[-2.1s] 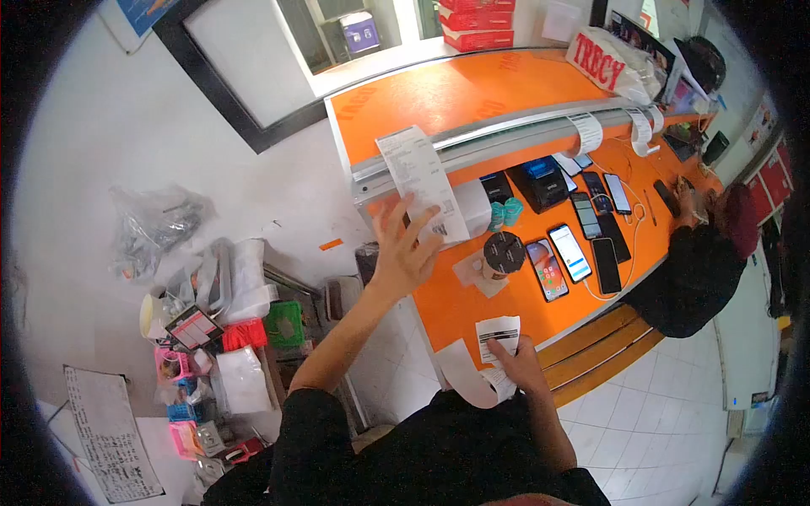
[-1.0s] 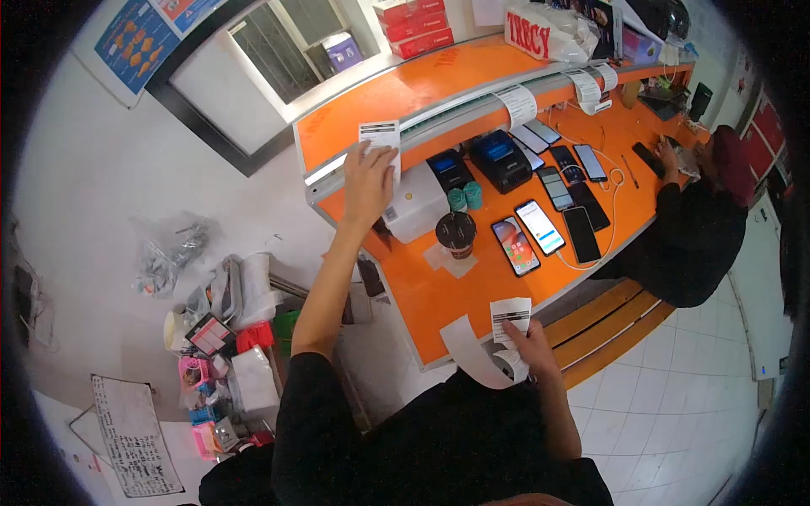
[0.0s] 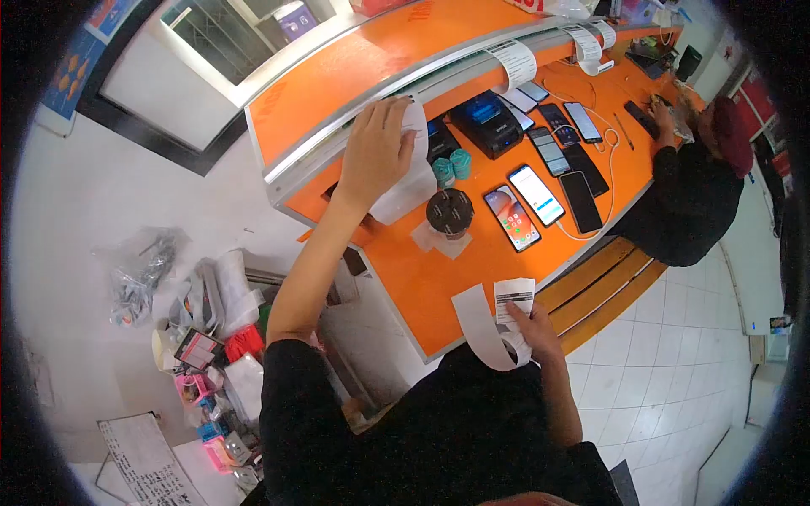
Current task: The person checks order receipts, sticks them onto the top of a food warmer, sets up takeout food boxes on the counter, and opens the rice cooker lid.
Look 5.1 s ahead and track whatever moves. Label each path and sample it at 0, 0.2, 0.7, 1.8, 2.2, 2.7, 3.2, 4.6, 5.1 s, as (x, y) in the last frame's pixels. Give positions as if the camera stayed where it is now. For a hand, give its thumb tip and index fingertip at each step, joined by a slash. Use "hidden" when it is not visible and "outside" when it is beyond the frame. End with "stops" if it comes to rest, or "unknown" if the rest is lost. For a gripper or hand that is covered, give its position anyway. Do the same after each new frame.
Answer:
white order receipt: (410, 139) (436, 118) (427, 133) (440, 140) stops
long receipt strip: (489, 339) (490, 327) (634, 330) (689, 332) (690, 326) (699, 331) (691, 352) (680, 359) (677, 346)
short torn receipt: (514, 300) (517, 283) (676, 254) (694, 227) (730, 248) (746, 276) (747, 286) (735, 273) (727, 260)
left hand: (413, 136)/(407, 105) (438, 127)/(420, 92) (432, 142)/(404, 108) (697, 231)/(683, 239) (716, 264)/(713, 249) (687, 320)/(687, 305) (704, 327)/(707, 305) (709, 302)/(706, 276) (699, 290)/(698, 269)
right hand: (508, 306)/(502, 306) (511, 288)/(505, 286) (675, 264)/(661, 242) (759, 272)/(739, 248) (744, 256)/(738, 236) (761, 284)/(742, 264) (764, 296)/(745, 273) (727, 321)/(720, 305) (724, 305)/(711, 289)

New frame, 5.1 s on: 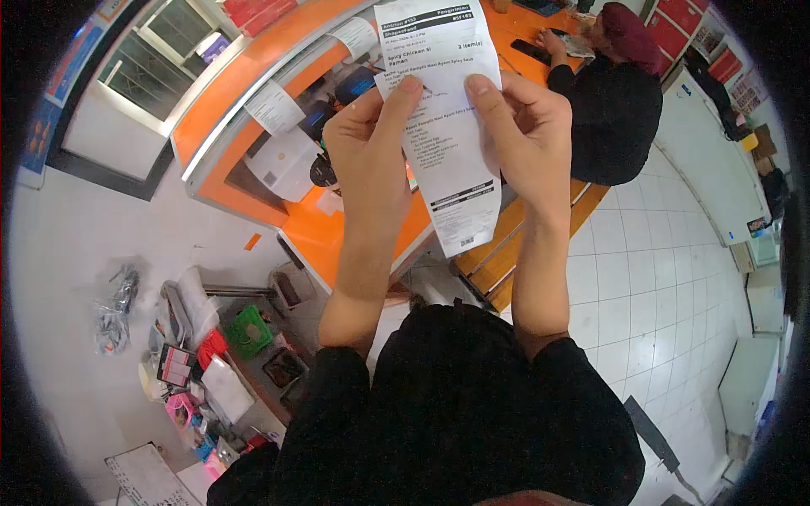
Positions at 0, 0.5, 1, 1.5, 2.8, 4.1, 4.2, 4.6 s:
long receipt strip: (451, 152) (449, 159) (454, 154) (455, 151) (468, 164) (462, 166) (459, 167) (401, 169)
short torn receipt: (433, 44) (437, 58) (418, 57) (422, 60) (446, 65) (432, 78) (428, 83) (329, 84)
left hand: (408, 82)/(420, 74) (395, 76)/(420, 80) (389, 84)/(410, 88) (400, 93)/(401, 76) (398, 92)/(406, 74) (438, 106)/(447, 103) (439, 106)/(443, 101) (353, 102)/(364, 97)
right hand: (473, 82)/(454, 82) (462, 83)/(449, 83) (467, 97)/(457, 94) (470, 94)/(466, 106) (488, 101)/(471, 84) (472, 115)/(465, 109) (466, 117)/(460, 111) (419, 208)/(414, 183)

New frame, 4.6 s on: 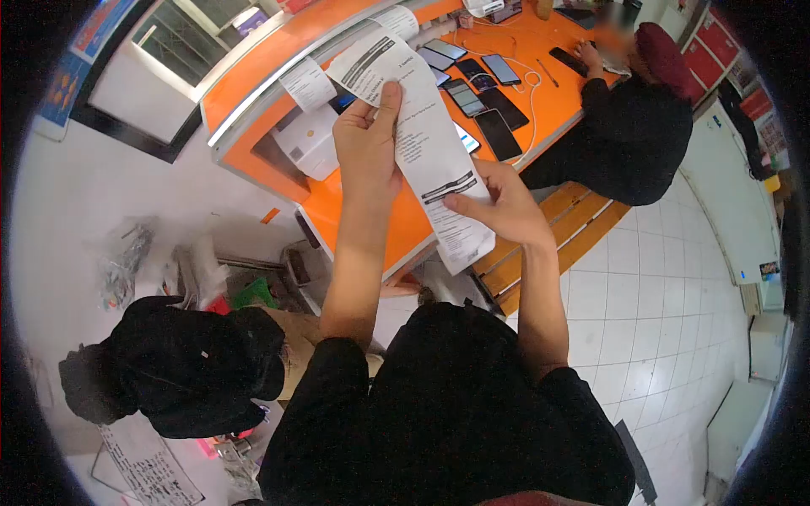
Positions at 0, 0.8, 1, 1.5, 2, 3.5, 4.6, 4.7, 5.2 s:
long receipt strip: (433, 158) (329, 230) (316, 191) (277, 252) (396, 341) outside outside outside outside
short torn receipt: (371, 66) (260, 215) (246, 182) (192, 293) (318, 389) outside outside outside outside
left hand: (394, 86)/(405, 83) (276, 213)/(284, 221) (261, 187)/(264, 190) (211, 284)/(203, 283) (343, 378)/(332, 375) outside outside outside outside
right hand: (446, 199)/(443, 173) (390, 254)/(391, 238) (392, 221)/(391, 206) (374, 222)/(364, 216) (435, 299)/(426, 301) outside outside outside outside

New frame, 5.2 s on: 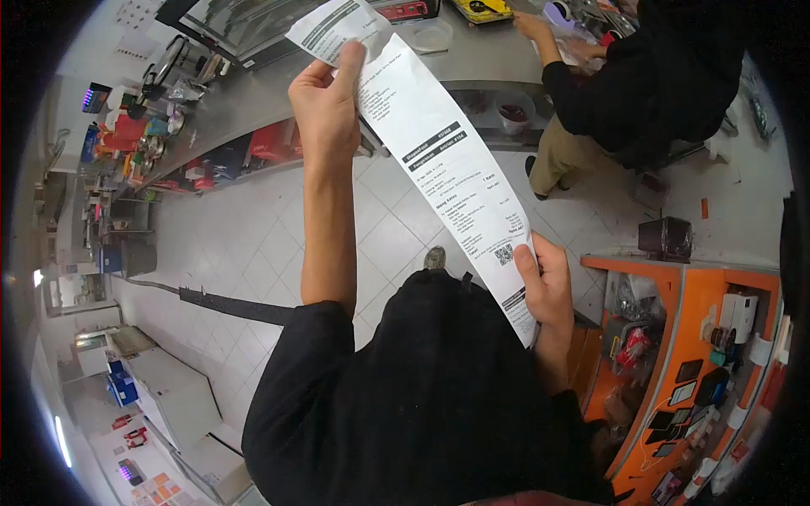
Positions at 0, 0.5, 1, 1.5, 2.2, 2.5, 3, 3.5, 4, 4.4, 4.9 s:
long receipt strip: (449, 177) (444, 175) (426, 161) (422, 166) (423, 172) (492, 163) (685, 319) (668, 328) (702, 347) (733, 375) (733, 393)
short torn receipt: (339, 28) (321, 27) hidden hidden hidden (484, 7) (701, 342) (717, 306) (740, 278) (752, 344) (751, 405)
left hand: (357, 48)/(358, 43) (346, 35)/(351, 38) (316, 15)/(321, 32) outside/(322, 0) outside/(313, 7) (497, 39)/(491, 56) (688, 359)/(690, 353) (706, 317)/(707, 312) (738, 276)/(749, 262) (748, 369)/(746, 371) (746, 401)/(747, 400)
right hand: (515, 247)/(504, 249) (520, 241)/(509, 250) (510, 251)/(504, 255) (507, 253)/(504, 256) (508, 255)/(504, 258) (520, 268)/(529, 231) (648, 355)/(662, 334) (642, 327)/(644, 321) (694, 343)/(699, 348) (725, 368)/(724, 371) (736, 383)/(732, 383)

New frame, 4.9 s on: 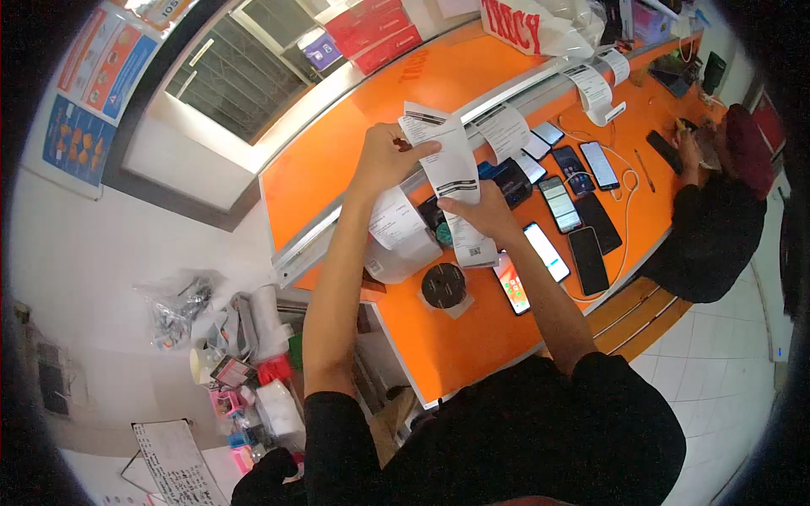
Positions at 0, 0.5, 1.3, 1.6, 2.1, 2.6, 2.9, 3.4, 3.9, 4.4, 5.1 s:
long receipt strip: (456, 187) (458, 186) (487, 238) (486, 268) (385, 307) outside outside outside hidden hidden hidden
short torn receipt: (424, 120) (422, 120) (418, 161) (385, 257) (362, 361) outside outside outside hidden hidden hidden
left hand: (435, 146)/(431, 139) (426, 145)/(419, 138) (454, 221)/(447, 193) (407, 282)/(375, 258) (365, 397)/(330, 381) outside outside outside unknown
right hand: (441, 201)/(448, 194) (465, 191)/(477, 186) (481, 219)/(475, 212) (483, 259)/(491, 239) (389, 342)/(380, 308) outside outside outside unknown

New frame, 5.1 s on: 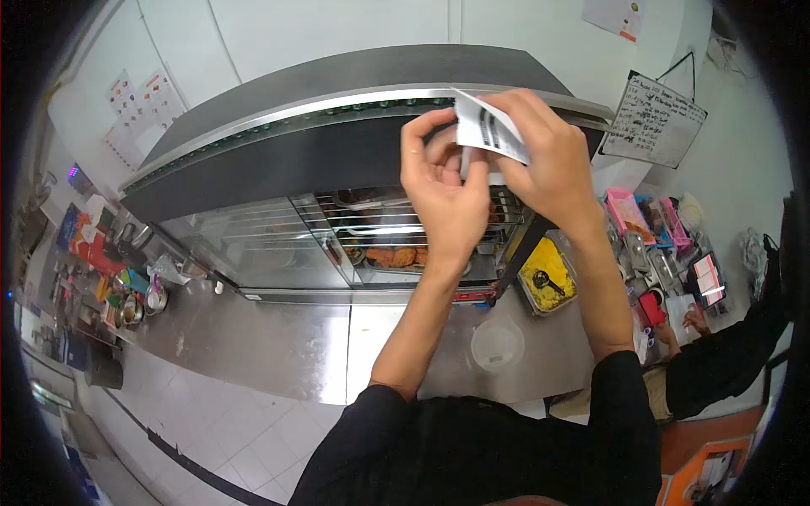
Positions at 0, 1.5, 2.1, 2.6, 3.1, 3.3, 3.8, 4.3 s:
long receipt strip: (490, 129) (566, 214) (510, 226) (537, 331) (541, 505) outside outside hidden
short torn receipt: (471, 162) (476, 138) (474, 153) (474, 153) hidden hidden hidden hidden
left hand: (483, 149)/(450, 113) (437, 148)/(454, 113) (483, 285)/(478, 276) (513, 375)/(516, 366) (552, 499)/(554, 498) outside outside unknown
right hand: (497, 146)/(488, 102) (529, 263)/(564, 190) (525, 209)/(518, 198) (500, 384)/(503, 374) outside outside outside unknown

